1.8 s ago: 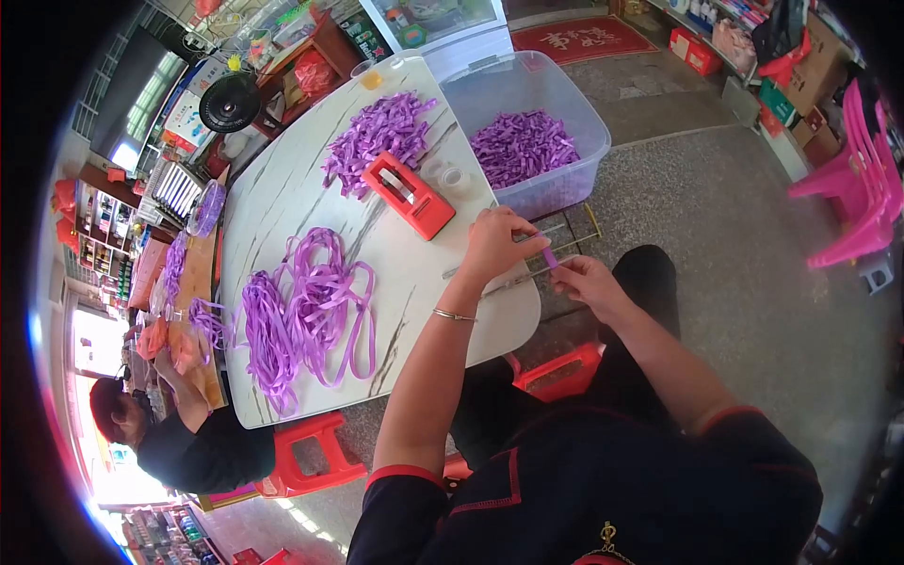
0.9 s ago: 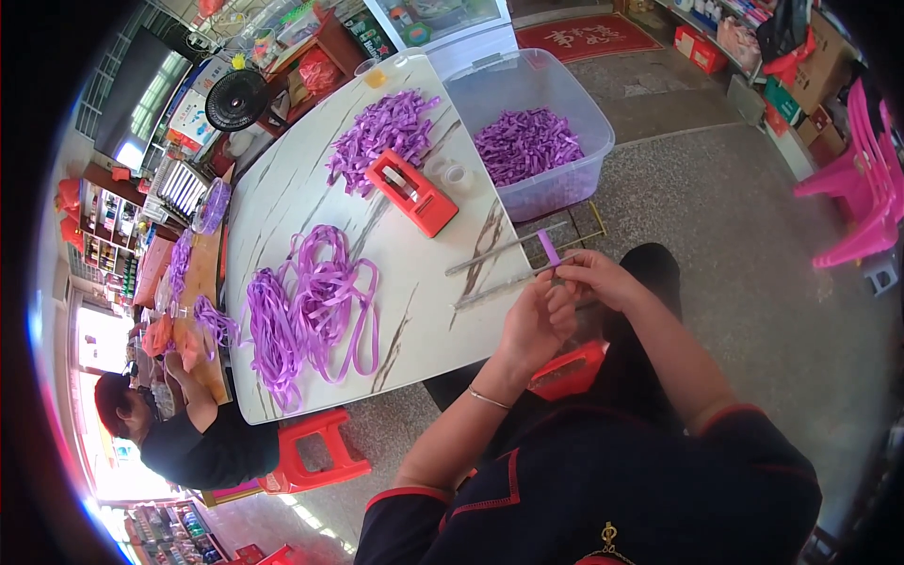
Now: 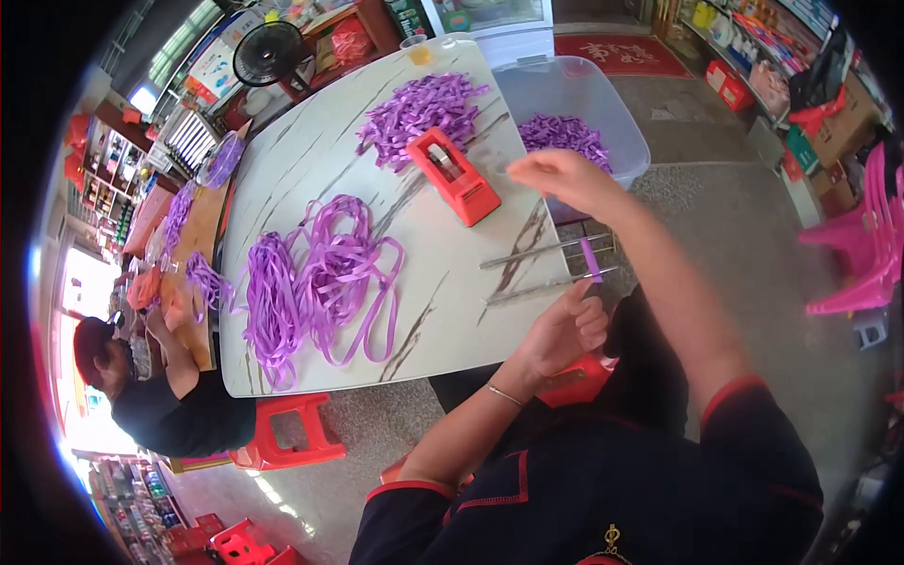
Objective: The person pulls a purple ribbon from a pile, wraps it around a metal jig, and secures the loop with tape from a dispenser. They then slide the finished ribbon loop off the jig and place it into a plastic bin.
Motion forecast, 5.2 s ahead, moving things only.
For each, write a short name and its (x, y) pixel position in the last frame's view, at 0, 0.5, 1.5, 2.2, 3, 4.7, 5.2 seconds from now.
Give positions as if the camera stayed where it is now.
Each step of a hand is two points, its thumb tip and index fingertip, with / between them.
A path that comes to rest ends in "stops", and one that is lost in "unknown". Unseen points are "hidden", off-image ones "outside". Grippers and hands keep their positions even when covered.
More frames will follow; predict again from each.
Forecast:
right hand: (518, 176)/(513, 179) (453, 164)/(459, 170) (494, 206)/(506, 202) (583, 254)/(596, 252) (594, 259)/(608, 245) (598, 245)/(588, 256) (601, 247)/(593, 259)

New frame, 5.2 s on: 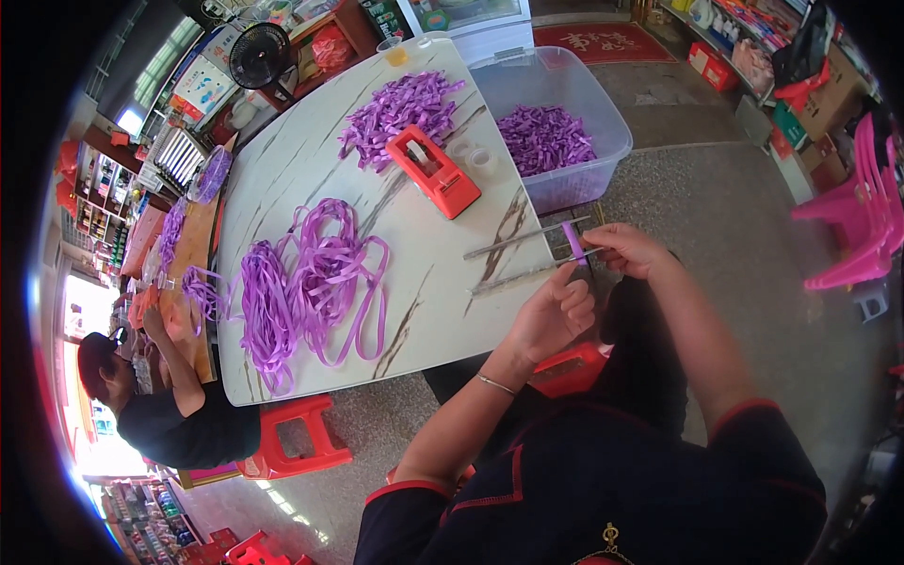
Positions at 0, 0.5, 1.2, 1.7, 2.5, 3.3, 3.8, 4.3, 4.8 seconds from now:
purple ribbon: (575, 243) (573, 244) (574, 244) (573, 244) (571, 243) (578, 244) (635, 263) (567, 272) (528, 270)
left hand: (571, 288)/(585, 261) (570, 285)/(582, 264) (572, 289)/(581, 266) (569, 288)/(582, 264) (569, 287)/(579, 265) (563, 280)/(591, 266) (589, 280)/(602, 254) (550, 280)/(553, 265) (504, 276)/(505, 263)
right hand: (586, 232)/(580, 244) (570, 246)/(562, 253) (579, 233)/(570, 250) (571, 239)/(590, 239) (568, 256)/(556, 258) (575, 226)/(570, 238) (631, 249)/(619, 272) (586, 266)/(570, 272) (545, 276)/(537, 253)

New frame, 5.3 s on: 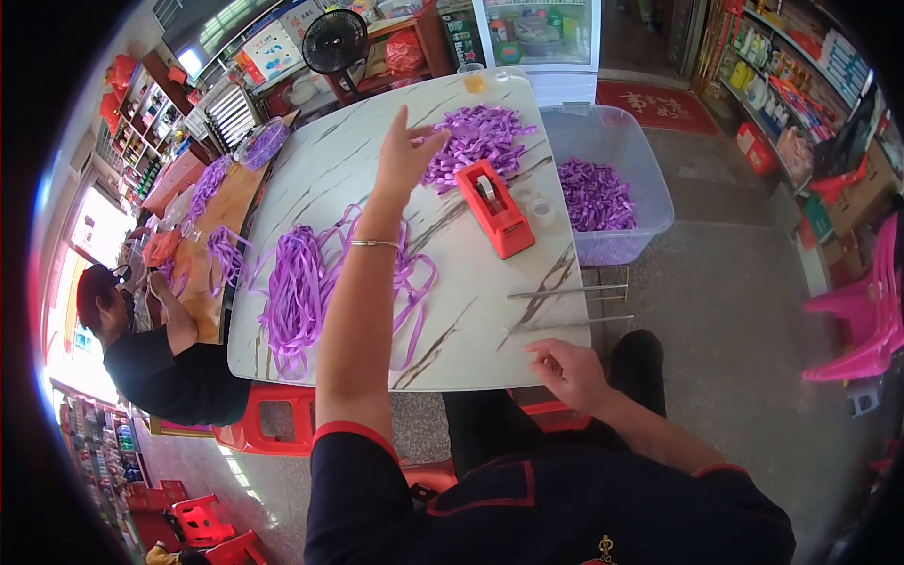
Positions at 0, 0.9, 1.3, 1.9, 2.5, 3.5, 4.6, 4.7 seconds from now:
purple ribbon: hidden hidden hidden hidden (500, 249) (488, 254) (539, 278) (539, 275)
left hand: (439, 128)/(427, 111) (202, 351)/(197, 244) (274, 268)/(290, 214) (401, 256)/(403, 248) (479, 251)/(478, 247) (373, 281)/(379, 259) (458, 305)/(457, 266) (456, 301)/(452, 264)

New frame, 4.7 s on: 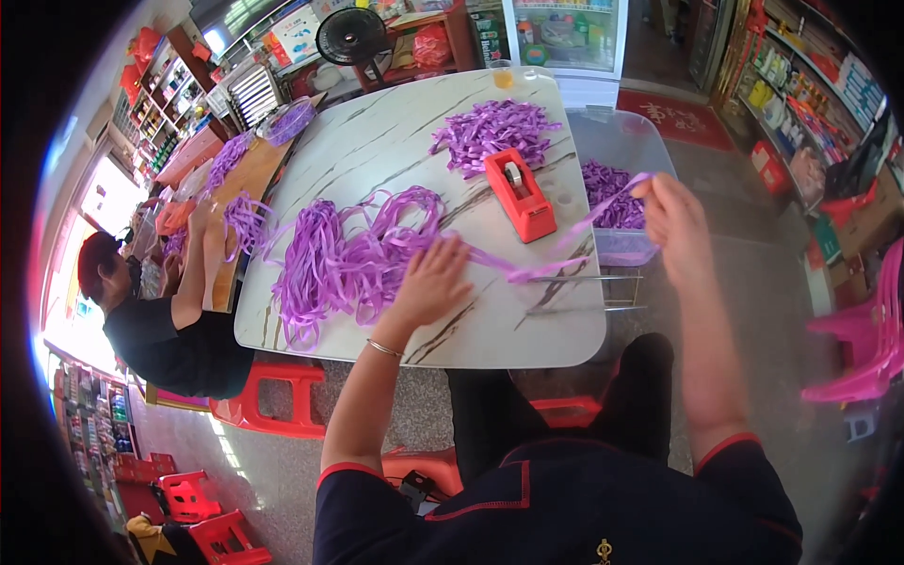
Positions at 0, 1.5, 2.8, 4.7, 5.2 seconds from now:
purple ribbon: (559, 254) (668, 396) (623, 337) (599, 362) (607, 363)
left hand: (470, 284)/(469, 248) (669, 376)/(666, 390) (566, 283)/(571, 300) (589, 350)/(586, 363) (592, 351)/(589, 364)
right hand: (657, 179)/(639, 197) (682, 361)/(681, 415) (665, 394)/(661, 381) (608, 373)/(615, 342) (620, 361)/(625, 352)

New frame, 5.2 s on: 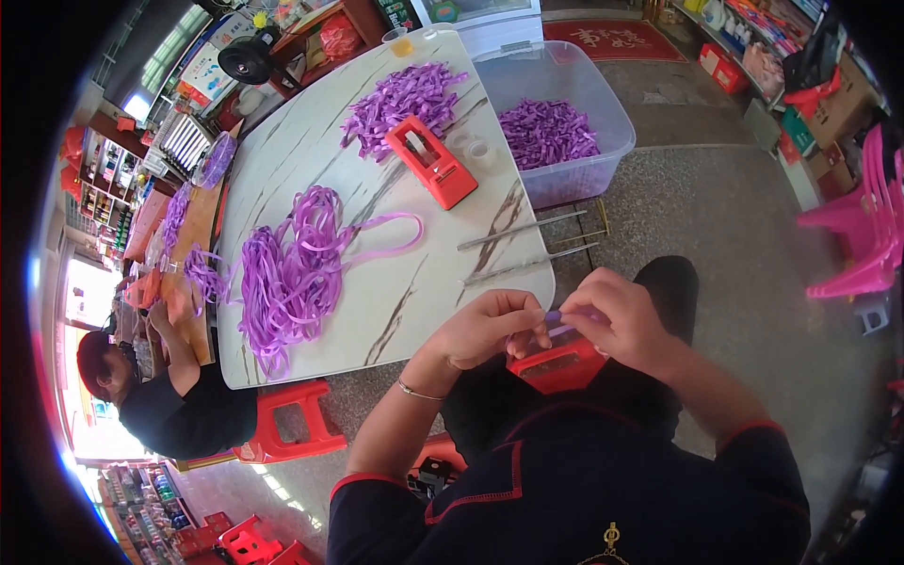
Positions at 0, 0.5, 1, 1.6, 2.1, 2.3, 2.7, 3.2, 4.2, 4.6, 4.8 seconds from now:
purple ribbon: (558, 322) (586, 335) (577, 334) (590, 300) (575, 216) (569, 221) (567, 242) (589, 314) (601, 325) (587, 233) (555, 159)
left hand: (538, 312)/(539, 327) (558, 332)/(561, 339) (560, 331)/(562, 341) (565, 278)/(568, 271) (547, 204)/(547, 202) (554, 207)/(553, 203) (563, 216)/(553, 212) (558, 208)/(544, 211) (556, 210)/(547, 213) (555, 220)/(550, 222) (545, 210)/(542, 211)
right hand: (573, 317)/(576, 307) (587, 314)/(579, 333) (584, 322)/(584, 336) (621, 290)/(617, 302) (582, 229)/(575, 237) (576, 232)/(568, 240) (576, 259)/(566, 265) (614, 407)/(605, 408) (637, 447)/(628, 439) (656, 211)/(619, 199) (547, 64)/(521, 78)

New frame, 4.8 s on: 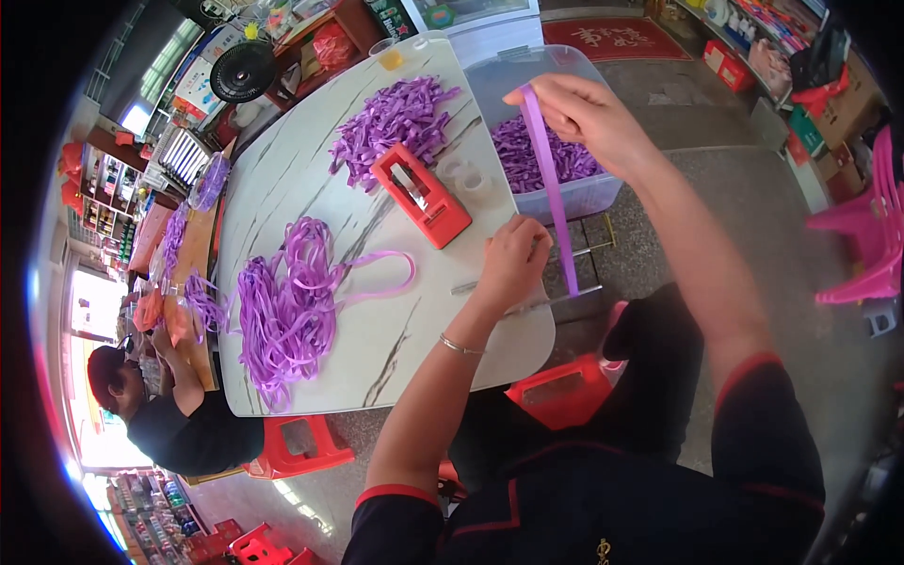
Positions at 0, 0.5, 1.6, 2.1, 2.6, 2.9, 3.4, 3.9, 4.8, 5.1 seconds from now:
purple ribbon: (552, 195) (563, 258) (573, 267) (560, 257) (566, 279) (566, 277) (563, 275) (565, 272) (566, 282) (567, 283)
left hand: (543, 246)/(540, 245) (553, 245)/(552, 242) (556, 256)/(546, 249) (537, 237)/(529, 242) (552, 254)/(550, 251) (556, 259)/(550, 254) (553, 257)/(547, 249) (550, 327)/(562, 308) (558, 327)/(577, 303) (561, 327)/(579, 301)
right hand: (538, 88)/(510, 106) (544, 204)/(535, 212) (588, 243)/(567, 249) (553, 203)/(538, 215) (567, 268)/(557, 274) (573, 295)/(569, 297) (572, 298)/(565, 301) (574, 298)/(568, 305) (602, 283)/(600, 303) (469, 187)/(468, 188)

